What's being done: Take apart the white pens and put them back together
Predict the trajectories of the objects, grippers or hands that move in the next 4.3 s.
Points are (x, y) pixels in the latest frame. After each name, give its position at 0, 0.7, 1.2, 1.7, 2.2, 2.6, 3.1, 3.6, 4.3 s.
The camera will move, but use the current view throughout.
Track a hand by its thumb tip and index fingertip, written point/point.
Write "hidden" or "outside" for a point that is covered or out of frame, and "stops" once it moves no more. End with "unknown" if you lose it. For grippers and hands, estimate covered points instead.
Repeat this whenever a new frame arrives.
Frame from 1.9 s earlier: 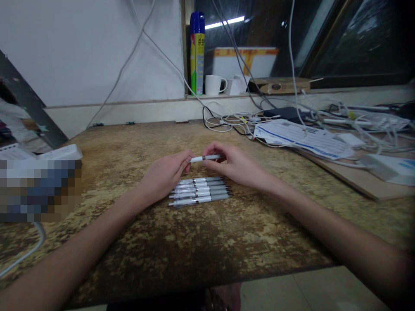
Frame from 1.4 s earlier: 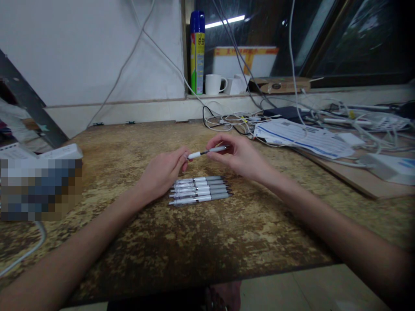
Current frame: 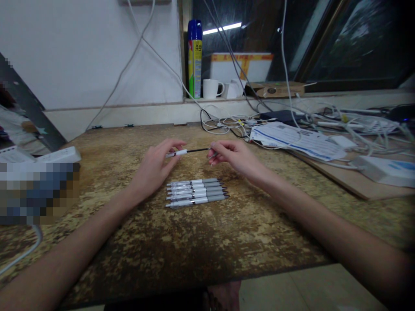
grey pen grip section: (213, 155) (216, 150) (218, 147) (216, 153) (223, 153) (221, 146) (222, 153) (231, 152) (221, 153)
black pen refill: (198, 150) (196, 149) (195, 152) (198, 146) (204, 144) (200, 144) (203, 148) (207, 147) (201, 150)
left hand: (182, 157)/(186, 147) (176, 156)/(179, 150) (175, 159)/(180, 152) (176, 158)/(180, 152) (176, 156)/(181, 152) (175, 156)/(179, 152) (175, 156)/(180, 152) (179, 159)/(186, 155) (185, 160)/(192, 155)
right hand: (208, 143)/(210, 157) (207, 146)/(210, 154) (206, 151)/(208, 152) (210, 140)/(211, 154) (215, 136)/(217, 154) (210, 144)/(213, 149) (213, 139)/(216, 153) (219, 135)/(223, 153) (211, 141)/(214, 155)

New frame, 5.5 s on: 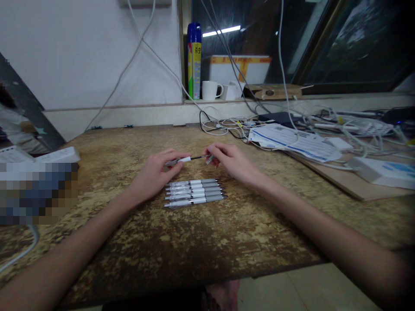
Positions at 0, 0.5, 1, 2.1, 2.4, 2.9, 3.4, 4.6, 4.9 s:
white pen with grey grip: (183, 160) (180, 158) (182, 159) (191, 164) stops
grey pen grip section: (210, 159) (217, 146) (213, 149) (203, 162) stops
left hand: (186, 164)/(193, 157) (183, 161)/(189, 156) (184, 161)/(190, 156) (191, 168)/(200, 163) (189, 165)/(196, 161) stops
right hand: (207, 148)/(203, 158) (212, 149)/(209, 145) (206, 152)/(206, 149) (200, 155)/(199, 161) (207, 153)/(202, 152) (208, 152)/(202, 153) (208, 153)/(203, 155) (205, 151)/(200, 157) (205, 154)/(199, 158)

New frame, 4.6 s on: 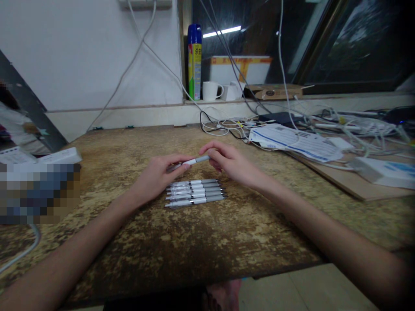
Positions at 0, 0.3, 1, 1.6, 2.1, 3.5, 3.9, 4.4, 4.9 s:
white pen with grey grip: (191, 162) (191, 162) (193, 163) (170, 155) (192, 156) (239, 142) stops
grey pen grip section: (203, 158) (202, 160) (207, 157) (167, 176) (178, 166) (226, 157) stops
left hand: (191, 167)/(196, 161) (191, 166)/(196, 162) (195, 165)/(196, 164) (176, 144)/(179, 156) (195, 163)/(195, 172) (181, 156)/(183, 168) (182, 157)/(184, 169) stops
right hand: (206, 151)/(200, 157) (205, 154)/(200, 159) (209, 150)/(205, 150) (200, 156)/(195, 154) (200, 147)/(196, 150) (265, 102)/(265, 126) (257, 107)/(264, 125) (258, 103)/(258, 124) (257, 103)/(260, 122)

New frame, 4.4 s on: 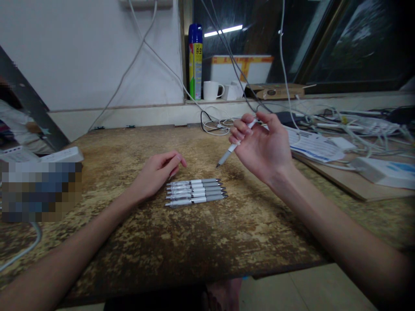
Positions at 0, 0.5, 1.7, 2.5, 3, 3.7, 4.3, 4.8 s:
white pen with grey grip: (237, 143) (237, 142) (236, 143) (237, 142) (237, 142) (230, 143) (197, 166) (196, 169)
grey pen grip section: (224, 158) (223, 158) (223, 158) (224, 157) (224, 157) (236, 160) (211, 165) (211, 169)
left hand: (183, 157)/(185, 169) (184, 158)/(186, 170) (185, 160)/(186, 172) (184, 161)/(186, 172) (185, 161)/(187, 172) (184, 155)/(188, 161) (195, 166)/(194, 167) (183, 169)/(182, 170)
right hand: (258, 102)/(258, 124) (257, 102)/(260, 121) (259, 103)/(259, 118) (257, 106)/(258, 118) (257, 104)/(253, 121) (223, 127)/(222, 126) (194, 172)/(193, 168) (209, 170)/(210, 173)

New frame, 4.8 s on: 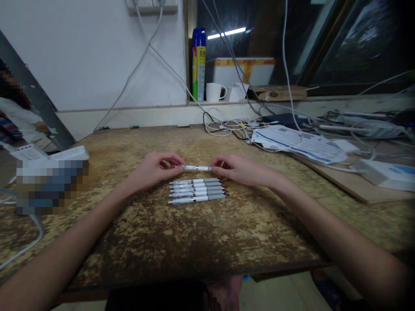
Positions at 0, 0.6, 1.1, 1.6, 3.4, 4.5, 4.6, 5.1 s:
white pen with grey grip: (198, 168) (195, 175) (195, 178) (195, 178) (191, 152) stops
grey pen grip section: (213, 168) (209, 174) (210, 177) (210, 177) (204, 151) stops
white pen with grey grip: (198, 200) (198, 200) (198, 200) (198, 200) (192, 163) stops
white pen with grey grip: (198, 194) (198, 194) (198, 194) (198, 194) (192, 160) stops
white pen with grey grip: (197, 189) (197, 189) (197, 189) (197, 189) (192, 159) stops
white pen with grey grip: (196, 185) (196, 185) (196, 185) (196, 185) (191, 156) stops
white pen with grey grip: (196, 181) (196, 181) (196, 181) (196, 181) (191, 154) stops
left hand: (186, 168)/(185, 169) (180, 178)/(182, 179) (181, 168)/(184, 172) (175, 162)/(181, 164) (178, 138)/(175, 137) (162, 154)/(169, 154) (162, 154)/(169, 154) (166, 154)/(173, 153)
right hand: (211, 170)/(212, 173) (212, 175)/(208, 176) (210, 166)/(216, 173) (213, 155)/(218, 165) (202, 135)/(200, 137) (225, 144)/(220, 146) (225, 144)/(219, 146) (215, 153)/(209, 157)

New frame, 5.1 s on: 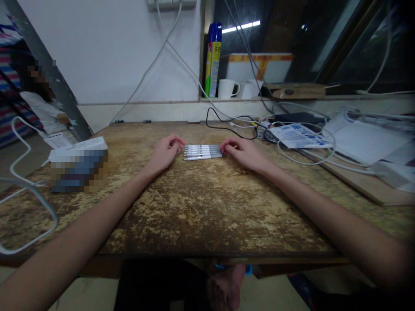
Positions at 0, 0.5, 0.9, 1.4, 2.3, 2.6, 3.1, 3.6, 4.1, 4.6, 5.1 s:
white pen with grey grip: (204, 157) (206, 159) (206, 158) (206, 155) (205, 155) (206, 156) (206, 156) (206, 157) (206, 156) (205, 155) (196, 150)
left hand: (179, 146)/(186, 146) (198, 160)/(205, 160) (203, 160)/(204, 159) (201, 156)/(201, 158) (202, 154)/(201, 166) (202, 155)/(200, 166) (203, 155)/(201, 166) (203, 155)/(200, 166) (202, 156)/(199, 167) (202, 154)/(202, 161) (193, 152)/(204, 148)
right hand: (226, 148)/(220, 151) (218, 160)/(216, 159) (214, 159)/(216, 160) (213, 155)/(217, 165) (213, 157)/(213, 158) (210, 159)/(209, 160) (210, 156)/(211, 160) (211, 155)/(211, 159) (210, 159)/(210, 155) (213, 154)/(213, 151) (220, 143)/(219, 143)

